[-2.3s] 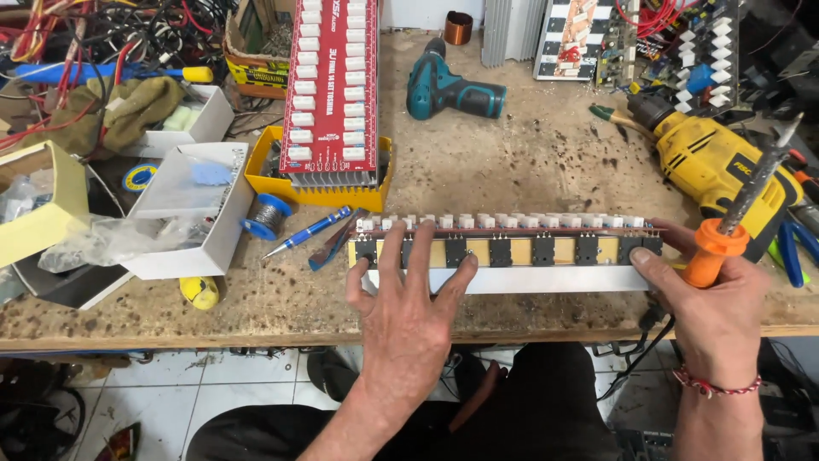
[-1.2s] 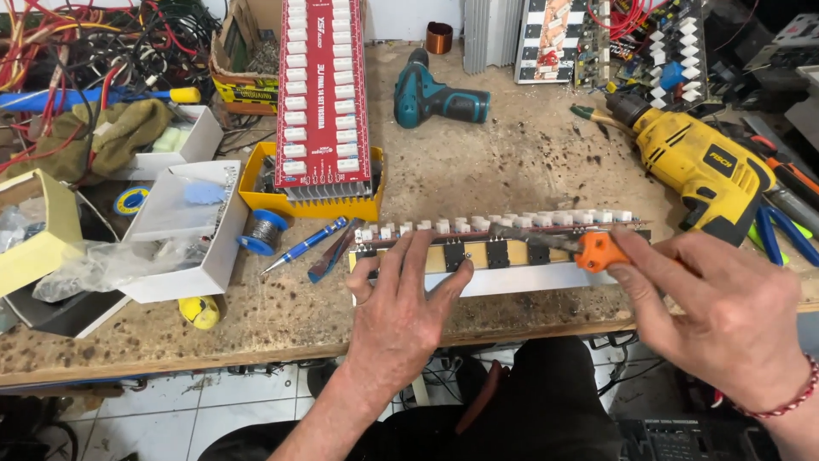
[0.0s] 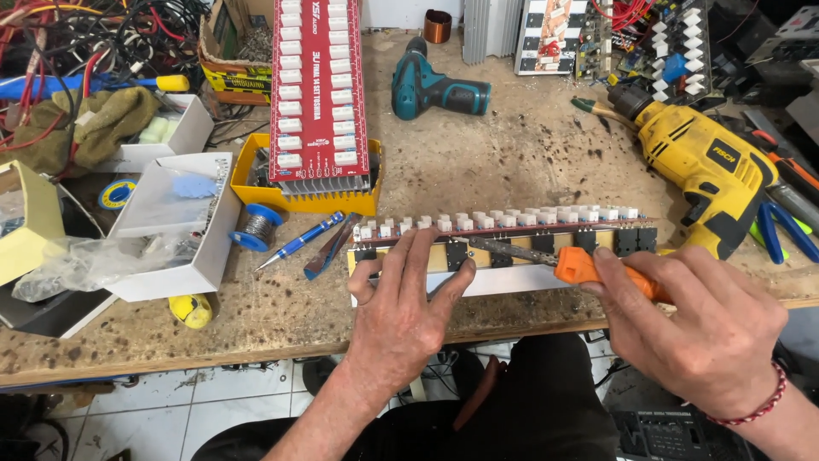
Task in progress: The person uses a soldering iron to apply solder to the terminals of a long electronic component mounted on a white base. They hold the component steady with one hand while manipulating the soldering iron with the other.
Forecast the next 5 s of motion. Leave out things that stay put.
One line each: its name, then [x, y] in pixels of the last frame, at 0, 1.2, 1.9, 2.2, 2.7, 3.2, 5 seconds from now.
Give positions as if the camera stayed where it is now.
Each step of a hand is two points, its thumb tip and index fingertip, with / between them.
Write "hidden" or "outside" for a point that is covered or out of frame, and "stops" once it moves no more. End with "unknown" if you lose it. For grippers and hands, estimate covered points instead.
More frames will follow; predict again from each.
orange-handled soldering iron: [573, 265] [583, 268] [588, 269] [587, 269] [588, 270] [590, 281] hidden
long red circuit board on white metal base: [503, 254] [507, 253] [507, 253] [509, 254] [510, 255] [515, 252] [513, 234]
left hand: [428, 265]/[465, 266] [437, 267]/[471, 265] [428, 268]/[471, 265] [443, 268]/[472, 269] [445, 269]/[474, 270] [445, 285]/[481, 268] [422, 268]/[470, 240]
right hand: [600, 269]/[595, 251] [620, 272]/[607, 261] [615, 274]/[610, 262] [617, 269]/[610, 261] [620, 270]/[613, 262] [609, 285]/[613, 272] unknown

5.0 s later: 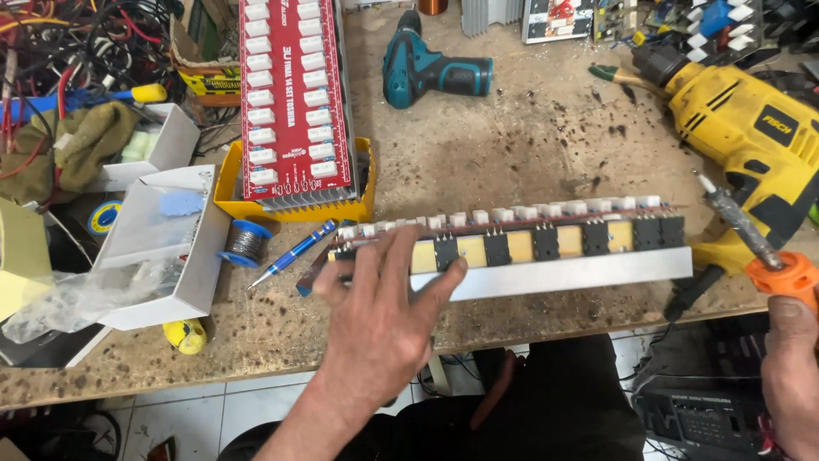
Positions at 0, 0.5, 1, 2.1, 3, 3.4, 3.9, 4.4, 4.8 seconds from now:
orange-handled soldering iron: hidden hidden [794, 283] [755, 257] [747, 262] [747, 266] [735, 242] [665, 290] [644, 285]
long red circuit board on white metal base: [508, 251] [511, 241] [513, 269] [511, 274] [524, 278] [518, 278] [516, 268] [510, 272] [504, 272]
left hand: [408, 291]/[457, 262] [391, 288]/[451, 243] [421, 303]/[411, 254] [429, 307]/[479, 278] [535, 333]/[538, 276] [476, 304]/[534, 290] [462, 287]/[531, 279] [485, 275]/[520, 276] [484, 280]/[515, 277]

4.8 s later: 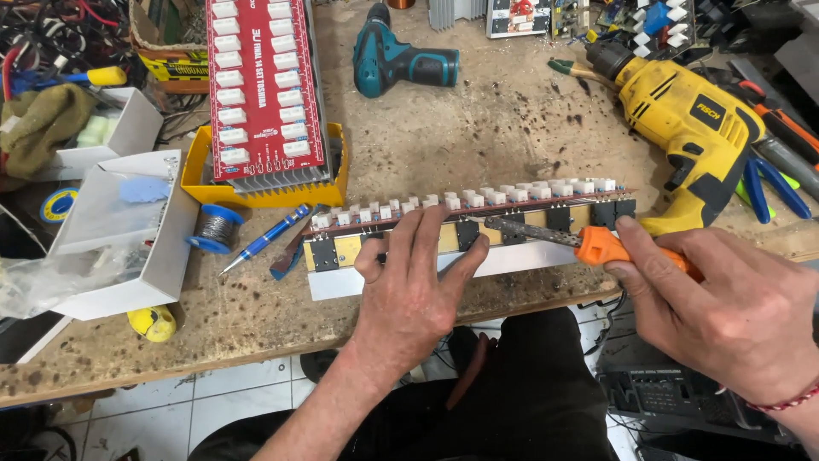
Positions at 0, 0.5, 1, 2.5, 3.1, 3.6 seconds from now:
orange-handled soldering iron: [595, 246] [589, 245] [591, 247] [600, 251] [617, 254] [608, 255]
right hand: [617, 255]/[621, 224] [610, 257]/[614, 223] [613, 261]/[614, 225] [619, 265]/[625, 231] [636, 271]/[646, 235] [627, 270]/[635, 235]

